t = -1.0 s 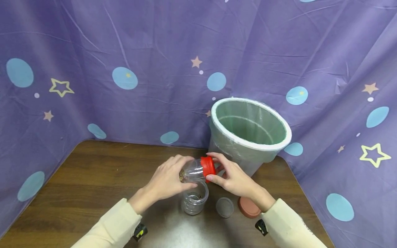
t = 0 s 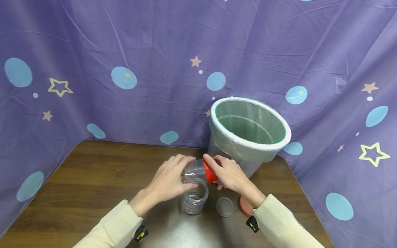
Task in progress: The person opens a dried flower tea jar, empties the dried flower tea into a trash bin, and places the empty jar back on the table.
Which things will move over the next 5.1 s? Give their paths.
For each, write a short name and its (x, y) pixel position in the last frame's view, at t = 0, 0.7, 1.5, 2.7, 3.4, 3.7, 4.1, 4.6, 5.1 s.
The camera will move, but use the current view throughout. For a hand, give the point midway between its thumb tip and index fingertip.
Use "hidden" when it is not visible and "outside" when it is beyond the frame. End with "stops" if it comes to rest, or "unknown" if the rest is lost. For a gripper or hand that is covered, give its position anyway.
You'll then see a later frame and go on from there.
clear plastic flower tea jar: (195, 172) (193, 172) (192, 170) (191, 164) stops
bright red screw lid: (210, 170) (209, 170) (209, 167) (216, 166) (215, 174) (215, 179) (216, 184) (217, 185) (216, 190)
left hand: (192, 172) (190, 172) (189, 170) (186, 165) stops
right hand: (202, 162) (200, 161) (203, 159) (209, 159) (208, 168) (206, 173) (207, 181) (207, 183) (205, 188)

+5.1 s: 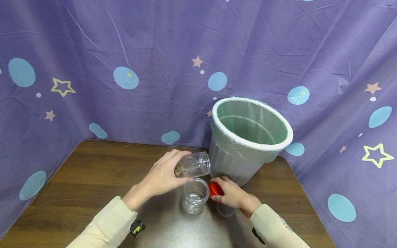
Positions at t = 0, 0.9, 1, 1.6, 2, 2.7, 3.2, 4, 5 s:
bright red screw lid: (216, 190) (212, 192) stops

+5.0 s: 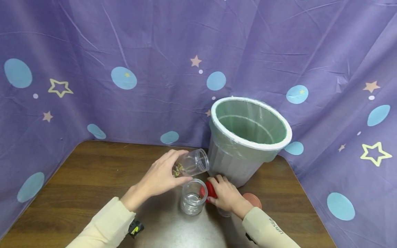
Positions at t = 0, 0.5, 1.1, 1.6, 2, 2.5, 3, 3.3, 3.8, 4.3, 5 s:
clear plastic flower tea jar: (190, 164) (189, 163) (187, 157) (185, 150) (186, 144) (188, 140) (191, 135) (191, 137) (190, 139) (187, 138) (192, 125)
left hand: (186, 165) (184, 164) (181, 158) (178, 151) (180, 147) (181, 143) (184, 138) (184, 139) (184, 141) (181, 141) (185, 126)
right hand: (203, 188) (206, 183) (209, 173) (210, 158) (215, 144) (238, 123) (263, 118) (279, 121) (282, 132) (279, 143) (279, 141)

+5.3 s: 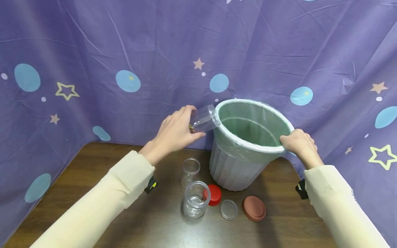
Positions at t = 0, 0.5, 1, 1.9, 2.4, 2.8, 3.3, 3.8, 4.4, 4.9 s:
clear plastic flower tea jar: (203, 120) (209, 115) (212, 114) (220, 114) (225, 116) (225, 116) (221, 115) (222, 116) (225, 113) (227, 115)
left hand: (196, 122) (203, 116) (205, 114) (210, 110) (215, 111) (214, 111) (214, 114) (204, 114) (209, 109) (213, 109)

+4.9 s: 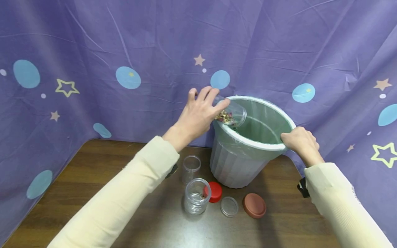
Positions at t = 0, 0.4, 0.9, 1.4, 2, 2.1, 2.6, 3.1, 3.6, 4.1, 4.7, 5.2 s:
left hand: (214, 107) (215, 106) (219, 107) (218, 106) (216, 107) (214, 108) (214, 112) (210, 104) (213, 100) (213, 101) (219, 101) (225, 103)

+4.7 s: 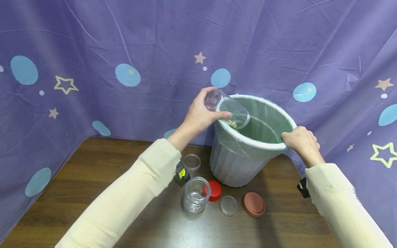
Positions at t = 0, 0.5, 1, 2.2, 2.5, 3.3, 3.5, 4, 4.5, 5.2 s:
clear plastic flower tea jar: (228, 109) (231, 110) (234, 112) (233, 112) (232, 112) (229, 113) (229, 113) (227, 112) (223, 111) (220, 115)
left hand: (219, 100) (225, 102) (229, 102) (222, 103) (219, 104) (218, 113) (216, 114) (214, 116) (213, 114) (216, 111)

